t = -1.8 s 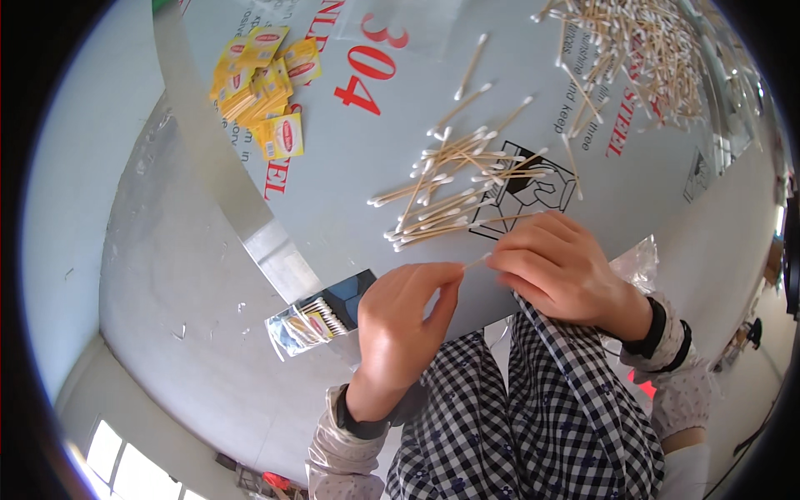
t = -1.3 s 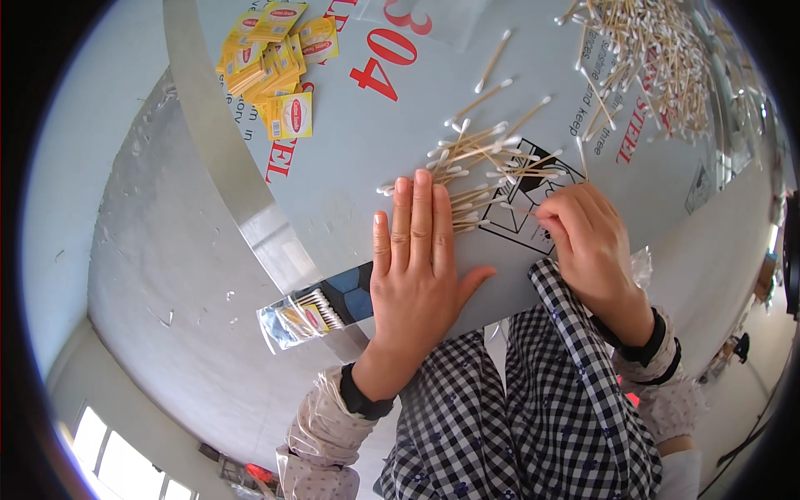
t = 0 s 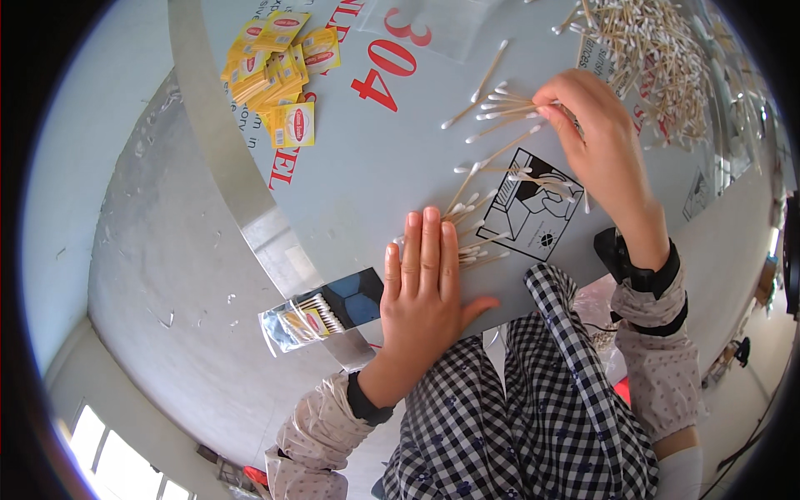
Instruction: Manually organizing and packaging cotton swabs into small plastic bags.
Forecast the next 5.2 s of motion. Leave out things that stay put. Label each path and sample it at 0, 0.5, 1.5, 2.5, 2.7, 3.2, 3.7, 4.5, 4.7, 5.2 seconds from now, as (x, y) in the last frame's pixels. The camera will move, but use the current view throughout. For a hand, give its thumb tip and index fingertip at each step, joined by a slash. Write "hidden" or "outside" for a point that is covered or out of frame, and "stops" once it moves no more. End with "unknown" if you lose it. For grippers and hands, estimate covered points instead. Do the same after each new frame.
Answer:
large bunch of cotton swabs: (460, 240) (473, 200) (451, 206) (478, 181) (480, 188) (457, 224) (466, 163) (448, 199) stops
loose handful of cotton swabs: (515, 107) (520, 104) (520, 104) (486, 110) (518, 97) (521, 91) stops
single cotton swab: hidden hidden (493, 258) hidden hidden (465, 245) stops
left hand: (494, 298)/(437, 219) (511, 246)/(443, 158) (462, 279)/(454, 271) (522, 216)/(444, 126) (519, 238)/(451, 147) (500, 269)/(399, 188) (521, 228)/(447, 142) (347, 261)/(319, 165) unknown
right hand: (551, 107)/(556, 107) (550, 188)/(547, 174) (576, 150)/(572, 139) (514, 112)/(498, 103) (551, 96)/(538, 89) (491, 186)/(484, 181) (557, 189)/(548, 172) (544, 163)/(517, 120) (542, 171)/(509, 121) (525, 149)/(483, 105)

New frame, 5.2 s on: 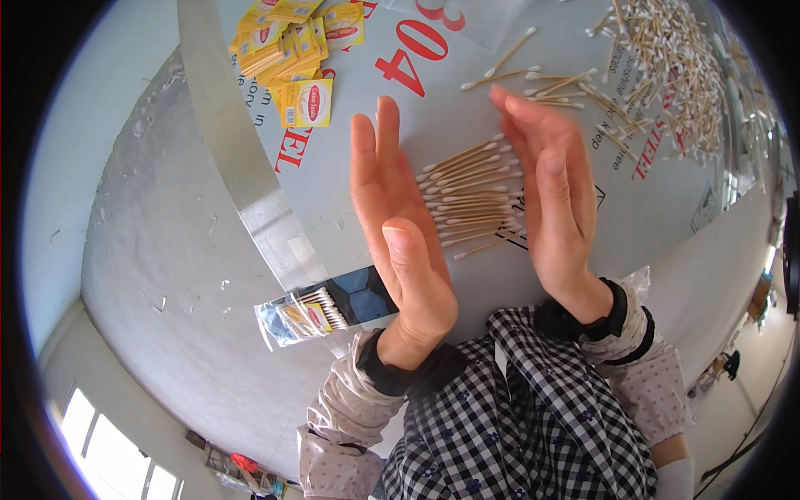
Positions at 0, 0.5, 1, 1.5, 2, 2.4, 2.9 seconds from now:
left hand: (393, 228)/(349, 115) (371, 259)/(360, 125) (448, 296)/(398, 216) (512, 269)/(463, 173) (528, 266)/(430, 157) (428, 268)/(351, 137) (381, 248)/(361, 115)
right hand: (559, 151)/(513, 100) (571, 188)/(521, 120) (512, 270)/(505, 256) (526, 231)/(540, 207) (556, 214)/(555, 158) (578, 193)/(524, 111) (563, 153)/(502, 94)

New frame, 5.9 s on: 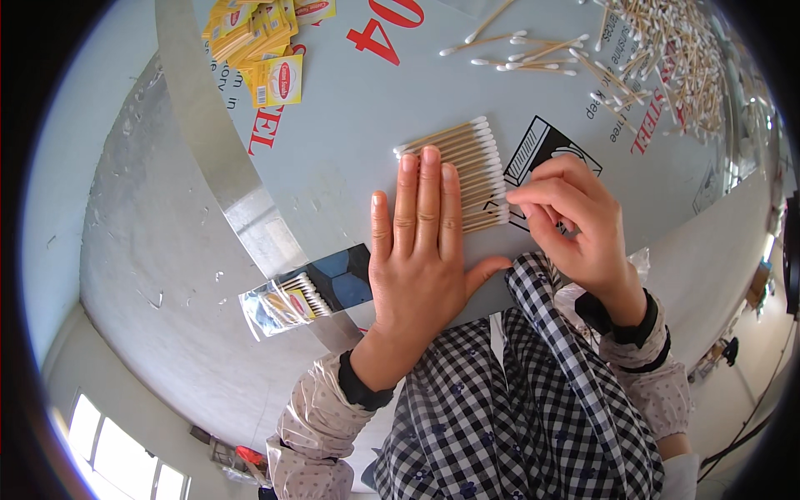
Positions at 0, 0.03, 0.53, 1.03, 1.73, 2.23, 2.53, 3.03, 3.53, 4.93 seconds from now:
large bunch of cotton swabs: hidden hidden (464, 177) hidden hidden hidden (467, 196) (468, 198) (467, 190) (466, 198)
small row of cotton swabs: hidden hidden hidden hidden (444, 138) (444, 138) (442, 140) (460, 112) stops
right hand: (530, 206)/(518, 198) (530, 204)/(518, 195) (529, 190)/(517, 183) (525, 184)/(514, 174) (522, 167)/(511, 159) (522, 160)/(510, 155) (516, 151)/(508, 140) (524, 111)/(516, 102) (520, 174)/(524, 166) (686, 275)/(686, 271)

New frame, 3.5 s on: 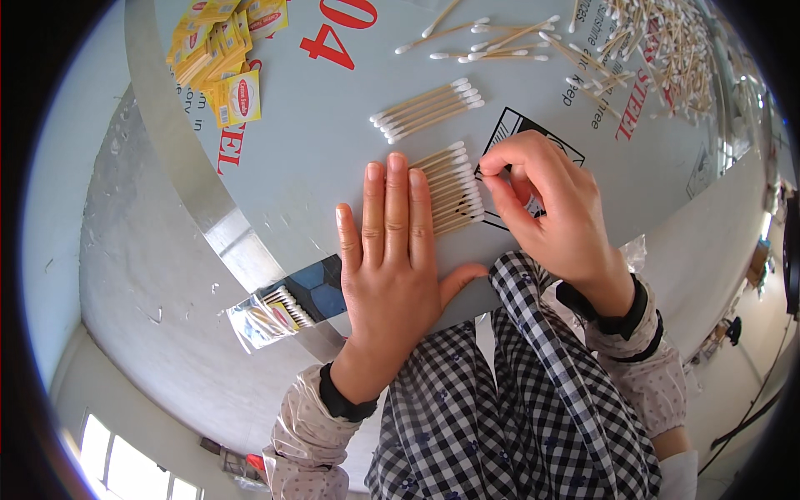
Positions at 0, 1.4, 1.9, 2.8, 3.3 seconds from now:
single cotton swab: hidden hidden (435, 124) (407, 175) (419, 168)
left hand: (483, 264)/(411, 173) (462, 259)/(404, 184) (423, 274)/(365, 215) (406, 315)/(377, 280) (352, 351)/(310, 329)
right hand: (494, 171)/(497, 162) (683, 260)/(683, 256) (497, 126)/(482, 115) (472, 160)/(455, 159) (513, 166)/(474, 145)

